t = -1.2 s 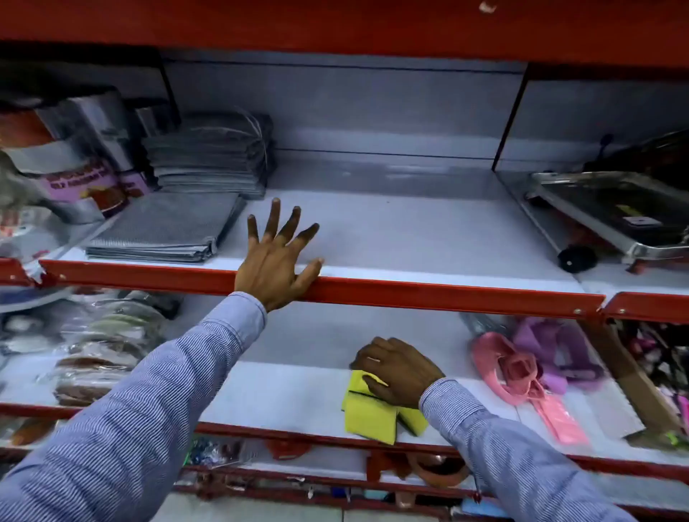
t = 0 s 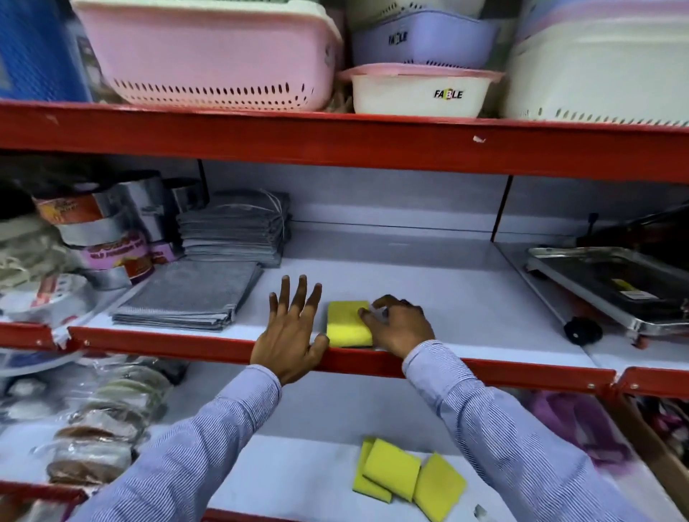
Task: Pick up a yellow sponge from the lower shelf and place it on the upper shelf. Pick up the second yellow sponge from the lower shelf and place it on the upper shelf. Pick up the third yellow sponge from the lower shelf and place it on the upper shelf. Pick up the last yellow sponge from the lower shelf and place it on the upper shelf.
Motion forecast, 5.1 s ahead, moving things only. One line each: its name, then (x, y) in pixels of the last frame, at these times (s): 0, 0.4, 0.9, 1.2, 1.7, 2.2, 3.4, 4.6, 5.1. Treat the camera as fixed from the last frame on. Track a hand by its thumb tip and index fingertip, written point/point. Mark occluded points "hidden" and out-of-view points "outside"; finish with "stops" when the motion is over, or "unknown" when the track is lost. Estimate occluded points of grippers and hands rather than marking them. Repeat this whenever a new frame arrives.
yellow sponge: (392, 467) (388, 472) (378, 441) (406, 313) (380, 322) (388, 329) (388, 329) (388, 329) (396, 339)
yellow sponge: (367, 477) (367, 477) (367, 477) (367, 477) (367, 477) (372, 467) (432, 330) (436, 331) (440, 331)
yellow sponge: (439, 487) (439, 487) (439, 487) (439, 487) (439, 487) (439, 487) (439, 487) (500, 304) (492, 332)
left hand: (323, 334)/(316, 284) (325, 335)/(320, 287) (324, 333)/(324, 289) (324, 334)/(324, 290) (316, 330)/(330, 292) (317, 331)/(328, 292) (316, 332)/(327, 293) (316, 310)/(327, 279) (432, 324)/(434, 305)
right hand: (361, 314)/(372, 308) (389, 454)/(372, 437) (381, 470)/(366, 427) (392, 333)/(401, 290) (366, 329)/(377, 305) (372, 486)/(362, 432) (423, 347)/(413, 301) (477, 334)/(472, 268) (474, 332)/(469, 308)

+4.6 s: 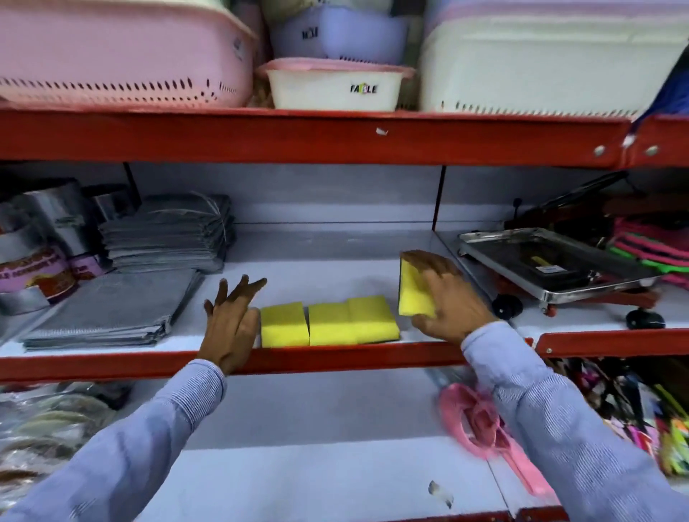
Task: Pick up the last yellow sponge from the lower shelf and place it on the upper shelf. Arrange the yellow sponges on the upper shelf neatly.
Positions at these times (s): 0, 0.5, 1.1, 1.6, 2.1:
yellow sponge: (416, 286) (419, 315) (420, 322) (412, 324) (405, 322)
left hand: (253, 310)/(265, 278) (372, 313)/(374, 294) (377, 332)/(381, 309) (326, 332)/(336, 310) (301, 315)/(311, 297)
right hand: (411, 318)/(403, 256) (412, 317)/(408, 294) (412, 332)/(407, 307) (392, 331)/(393, 316) (390, 334)/(390, 316)

